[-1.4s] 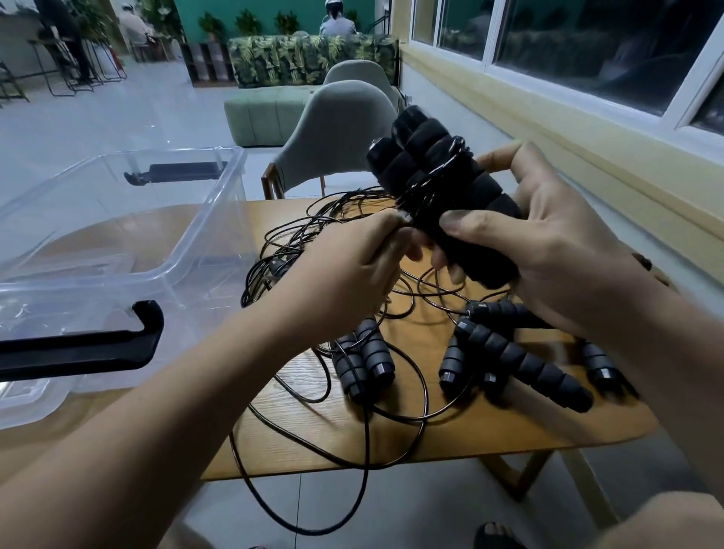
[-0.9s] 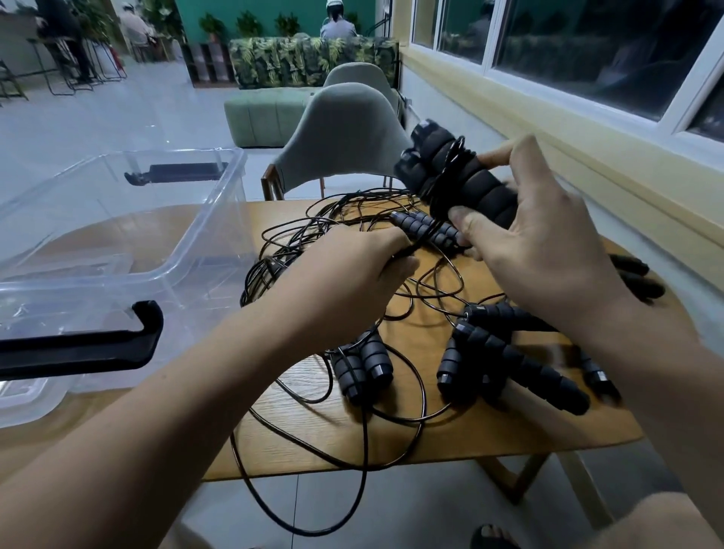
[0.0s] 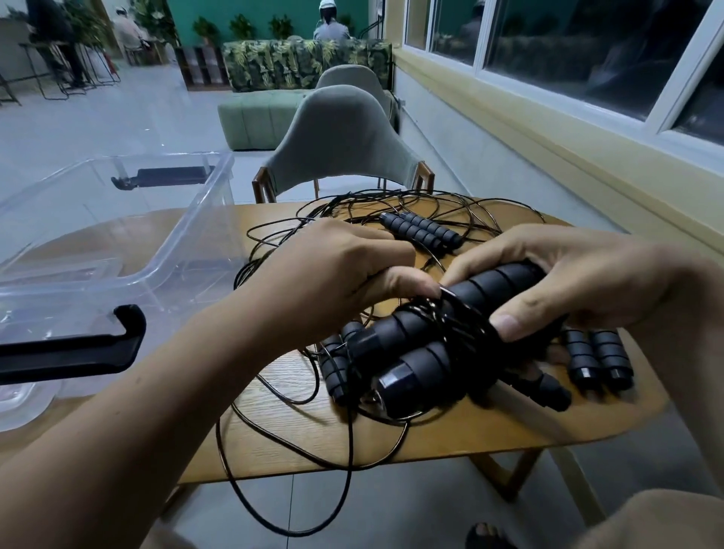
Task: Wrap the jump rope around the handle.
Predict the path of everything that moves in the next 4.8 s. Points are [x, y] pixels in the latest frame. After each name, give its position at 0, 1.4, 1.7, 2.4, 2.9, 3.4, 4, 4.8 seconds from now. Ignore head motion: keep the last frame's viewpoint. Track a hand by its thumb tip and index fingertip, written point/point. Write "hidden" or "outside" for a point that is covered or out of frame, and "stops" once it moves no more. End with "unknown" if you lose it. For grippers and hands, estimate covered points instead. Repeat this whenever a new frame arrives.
black jump rope with foam handles: [458, 332] [427, 205] [434, 271] [472, 346] [473, 279] [430, 187] [446, 181] [464, 340]
left hand: [438, 272]/[391, 283] [401, 255]/[379, 262] [410, 305]/[387, 286] [445, 297]/[411, 293] [385, 265]/[396, 231] [406, 257]/[388, 266] [406, 257]/[370, 275] [410, 261]/[385, 256]
right hand: [491, 341]/[446, 326] [431, 220]/[456, 192] [415, 288]/[425, 264] [496, 339]/[461, 315] [512, 266]/[449, 256] [465, 175]/[466, 170] [454, 182]/[490, 165] [457, 315]/[459, 302]

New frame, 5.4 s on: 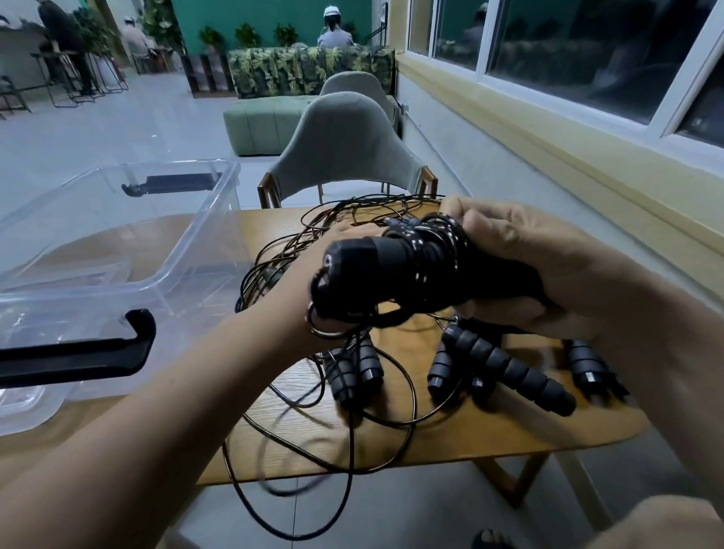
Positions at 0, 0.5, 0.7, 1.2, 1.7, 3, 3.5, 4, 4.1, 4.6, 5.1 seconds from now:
black jump rope with foam handles: [430, 269] [409, 203] [416, 196] [416, 193] [443, 174] [458, 233] [406, 324] [384, 369] [390, 365] [447, 237] [455, 171]
left hand: [376, 291]/[376, 265] [406, 239]/[419, 276] [407, 237]/[425, 268] [399, 252]/[419, 275] [381, 240]/[392, 280] [366, 254]/[357, 277] [347, 223]/[364, 220] [350, 221]/[372, 228] [355, 229]/[373, 235] [387, 260]/[375, 259] [407, 224]/[417, 272]
right hand: [478, 218]/[460, 247] [459, 171]/[465, 181] [459, 160]/[471, 172] [445, 165]/[475, 179] [476, 148]/[499, 157] [450, 213]/[493, 202] [387, 305]/[409, 296] [390, 320]/[398, 318] [393, 311]/[403, 312] [496, 172]/[440, 246] [517, 140]/[484, 179]

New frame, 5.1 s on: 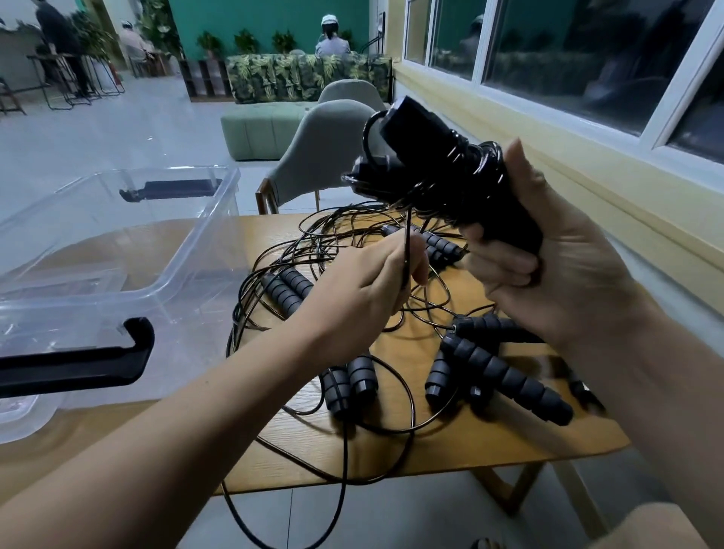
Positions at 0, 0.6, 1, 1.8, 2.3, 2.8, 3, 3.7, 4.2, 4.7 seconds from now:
black jump rope with foam handles: [455, 183] [445, 203] [433, 209] [435, 217] [441, 217] [422, 223] [435, 216] [459, 213] [458, 216] [466, 218]
left hand: [407, 235]/[416, 281] [435, 263]/[430, 306] [395, 251]/[405, 247] [425, 277]/[428, 252] [419, 295]/[436, 250] [409, 304]/[408, 304] [403, 246]/[413, 297] [382, 252]/[378, 286] [393, 259]/[383, 297] [385, 258]/[373, 286]
right hand: [516, 155]/[483, 192] [486, 172]/[507, 190] [451, 190]/[485, 196] [430, 212]/[477, 208] [466, 191]/[492, 213] [447, 201]/[472, 214] [463, 192]/[485, 211] [480, 192]/[509, 211] [474, 196]/[506, 211] [476, 199]/[512, 212]

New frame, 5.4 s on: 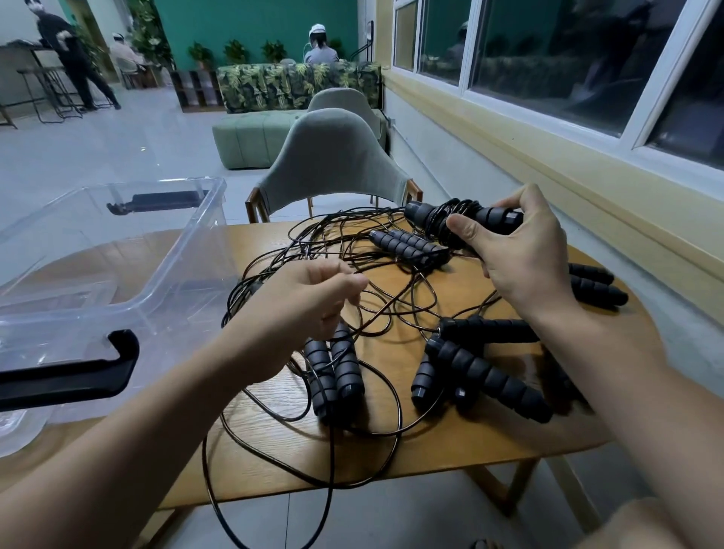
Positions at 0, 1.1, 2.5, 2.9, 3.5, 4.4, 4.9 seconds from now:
black jump rope with foam handles: [458, 221] [460, 224] [467, 208] [477, 208] [476, 214] [447, 237] [459, 235]
left hand: [361, 281]/[353, 306] [379, 318]/[349, 330] [380, 317]/[366, 289] [357, 278]/[357, 313] [361, 307]/[370, 346] [324, 304]/[326, 276] [375, 321]/[357, 325]
right hand: [453, 212]/[498, 213] [445, 236]/[488, 217] [454, 219]/[500, 200] [463, 219]/[510, 199] [464, 224]/[511, 206] [428, 252]/[468, 226] [446, 247]/[486, 225]

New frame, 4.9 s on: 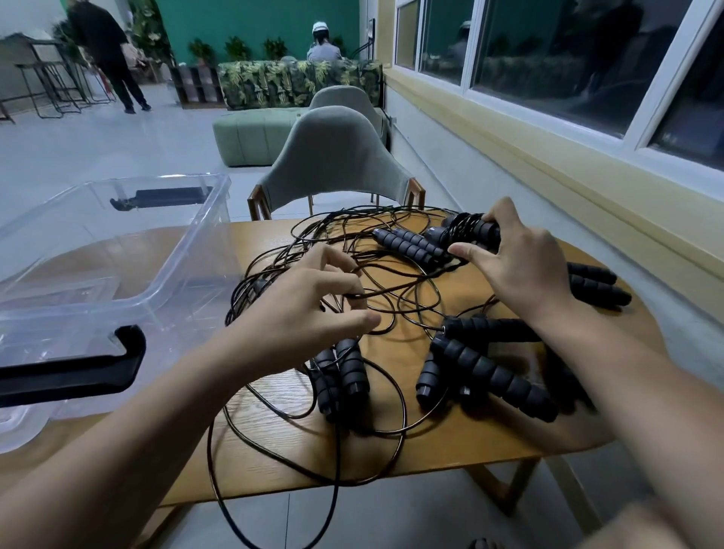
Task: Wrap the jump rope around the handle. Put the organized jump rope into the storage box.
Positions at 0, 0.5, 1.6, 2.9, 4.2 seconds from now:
black jump rope with foam handles: [466, 233] [406, 282] [416, 241] [395, 227] [299, 181]
left hand: [383, 319]/[364, 323] [344, 251]/[374, 218] [377, 280]/[398, 310] [370, 251]/[394, 289] [323, 154]/[319, 219]
right hand: [452, 246]/[492, 225] [409, 271]/[426, 257] [489, 181]/[456, 218] [426, 216]/[434, 221] [309, 245]/[330, 218]

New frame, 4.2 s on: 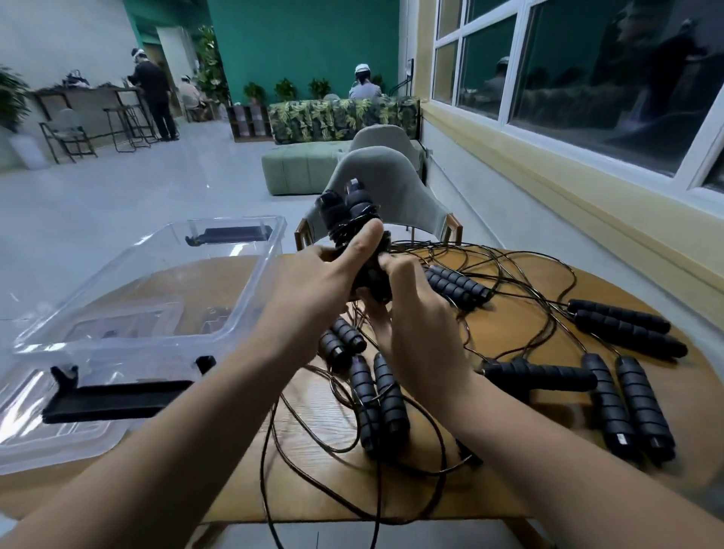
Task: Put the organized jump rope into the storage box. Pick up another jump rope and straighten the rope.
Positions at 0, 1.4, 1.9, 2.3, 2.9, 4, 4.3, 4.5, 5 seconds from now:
black jump rope with foam handles: [359, 238] [247, 305] [242, 307] [252, 300] [252, 298] [252, 306] stops
left hand: [384, 219]/[374, 270] [239, 322]/[236, 288] [226, 331]/[244, 287] [235, 314]/[235, 291] [238, 319]/[240, 284] [374, 277]/[363, 265] [410, 338]/[400, 333] [417, 349]/[408, 344] [421, 352]/[414, 346]
right hand: [364, 292]/[384, 270] [252, 253]/[253, 260] [251, 249]/[250, 254] [253, 254]/[252, 260] [252, 254]/[255, 259] [387, 310]/[390, 307] [457, 342]/[460, 337] [519, 322]/[521, 316] [606, 339]/[611, 321]

